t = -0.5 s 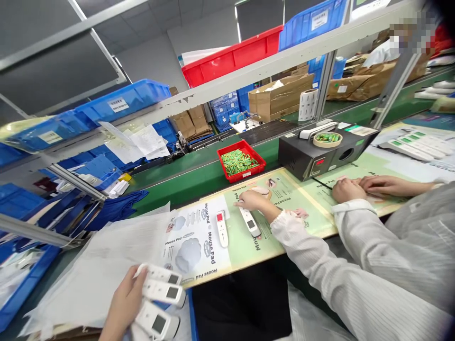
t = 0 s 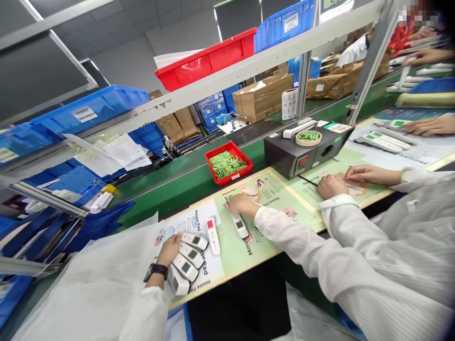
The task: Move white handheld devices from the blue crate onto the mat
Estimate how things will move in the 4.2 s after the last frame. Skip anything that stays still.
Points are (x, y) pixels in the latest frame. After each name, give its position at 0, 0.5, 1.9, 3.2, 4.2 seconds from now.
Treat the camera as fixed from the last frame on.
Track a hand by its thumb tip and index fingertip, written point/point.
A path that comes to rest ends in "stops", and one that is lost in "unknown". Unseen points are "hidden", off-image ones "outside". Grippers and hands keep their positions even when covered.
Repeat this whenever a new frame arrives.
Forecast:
white handheld device: (213, 237) (213, 237) (213, 237) (213, 237) (251, 198)
bunch of three white handheld devices: (240, 223) (239, 220) (237, 219) (232, 223) (268, 195)
bunch of four white handheld devices: (186, 260) (191, 252) (202, 248) (200, 239) (232, 215)
left hand: (181, 232)/(182, 240) (182, 225)/(181, 227) (204, 255)/(202, 230) (215, 226)/(198, 221) (267, 218)/(264, 203)
right hand: (223, 205)/(231, 199) (226, 191)/(231, 187) (235, 214)/(229, 201) (229, 216)/(233, 203) (270, 210)/(269, 197)

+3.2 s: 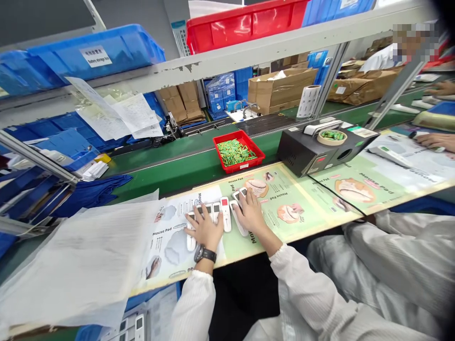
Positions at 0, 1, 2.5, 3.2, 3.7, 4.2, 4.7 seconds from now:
white handheld device: (226, 214) (267, 187) (290, 191) hidden hidden hidden hidden
bunch of three white handheld devices: (242, 210) (284, 188) (308, 196) (308, 196) hidden hidden hidden
bunch of four white handheld devices: (203, 222) (239, 203) (245, 202) (249, 206) stops
thin white foam liner sheet: (156, 314) (156, 314) (156, 314) (156, 314) outside outside outside
left hand: (220, 212)/(203, 204) (275, 211)/(274, 196) (245, 216)/(241, 201) (207, 278)/(209, 262) outside outside outside
right hand: (236, 204)/(241, 192) (278, 204)/(278, 191) (252, 217)/(250, 203) (247, 265)/(240, 250) outside outside outside

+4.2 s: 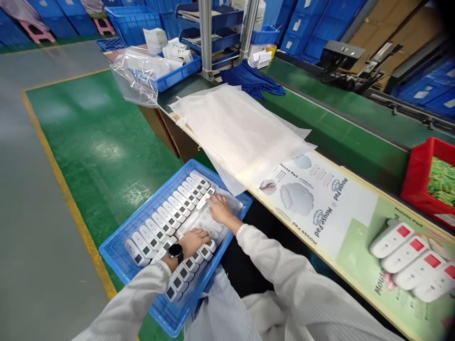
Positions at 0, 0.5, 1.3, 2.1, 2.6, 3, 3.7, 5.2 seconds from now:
bunch of white handheld devices: (199, 252) (199, 252) (201, 245) (209, 235) (209, 233) (205, 234) (200, 246) (201, 250)
bunch of white handheld devices: (179, 279) (179, 279) (179, 279) (179, 279) (179, 279) (174, 268) (169, 281) (176, 286)
thin white foam liner sheet: (213, 216) (219, 206) stops
left hand: (202, 243)/(212, 242) (194, 244)/(198, 234) (180, 244)/(184, 235) (209, 222)/(217, 217) (206, 226)/(197, 225) (186, 237)/(179, 239) (174, 248)/(167, 253) (186, 253)/(184, 245)
right hand: (212, 208)/(209, 203) (207, 198)/(203, 199) (202, 226)/(208, 227) (211, 206)/(214, 216) (211, 224)/(215, 222) (205, 223)/(206, 217) (191, 243)/(188, 233) (188, 248)/(188, 241)

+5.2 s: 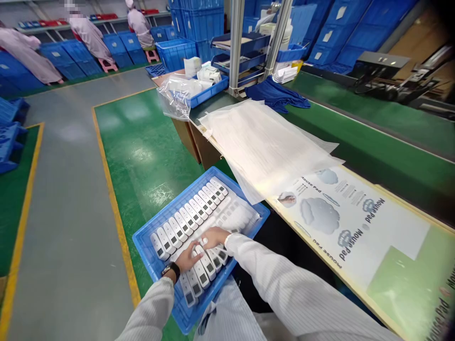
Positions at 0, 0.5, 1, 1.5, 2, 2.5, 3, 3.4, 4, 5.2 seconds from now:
bunch of white handheld devices: (215, 253) (215, 255) (216, 253) (217, 254) (220, 230) (347, 233) outside (431, 282) (442, 284) outside
bunch of white handheld devices: (195, 278) (195, 283) (200, 286) (196, 286) (190, 288) (269, 289) outside (441, 268) outside outside
left hand: (201, 254)/(200, 246) (194, 252)/(192, 256) (197, 254)/(195, 251) (187, 250)/(187, 245) (178, 233)/(176, 235) (223, 191)/(212, 190) (415, 231)/(372, 219) (402, 220)/(379, 216) outside outside/(450, 257)
right hand: (204, 250)/(204, 243) (200, 255)/(203, 245) (204, 252)/(205, 244) (206, 246)/(207, 239) (213, 213)/(214, 208) (389, 208)/(366, 204) outside (452, 257)/(446, 254) outside outside

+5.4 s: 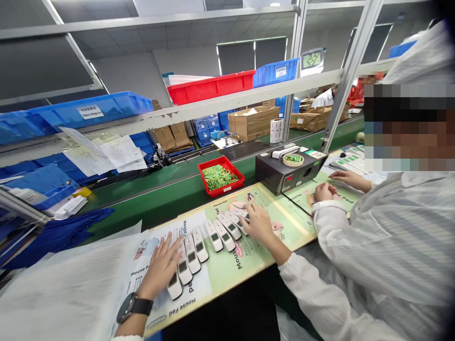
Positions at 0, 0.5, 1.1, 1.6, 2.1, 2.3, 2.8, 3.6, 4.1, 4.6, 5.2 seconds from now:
bunch of white handheld devices: (227, 228) (226, 229) (230, 229) (232, 224) (232, 230) (232, 231) (241, 225) (243, 220) (238, 222) (238, 225) (245, 225)
bunch of white handheld devices: (186, 261) (196, 253) (197, 263) (193, 262) (193, 263) (194, 262) (194, 260) (187, 255) (197, 254) (200, 253) (206, 256)
left hand: (181, 249)/(182, 236) (199, 245)/(199, 232) (198, 245)/(194, 232) (193, 244)/(188, 234) (193, 244)/(188, 235) unknown
right hand: (239, 215)/(241, 207) (223, 218)/(225, 206) (217, 228)/(214, 217) (206, 235)/(202, 220) (216, 231)/(212, 218) (222, 236)/(216, 222) (225, 219)/(229, 208) (237, 219)/(235, 205) (234, 221)/(231, 210) (229, 222)/(225, 210) (236, 231)/(232, 214)

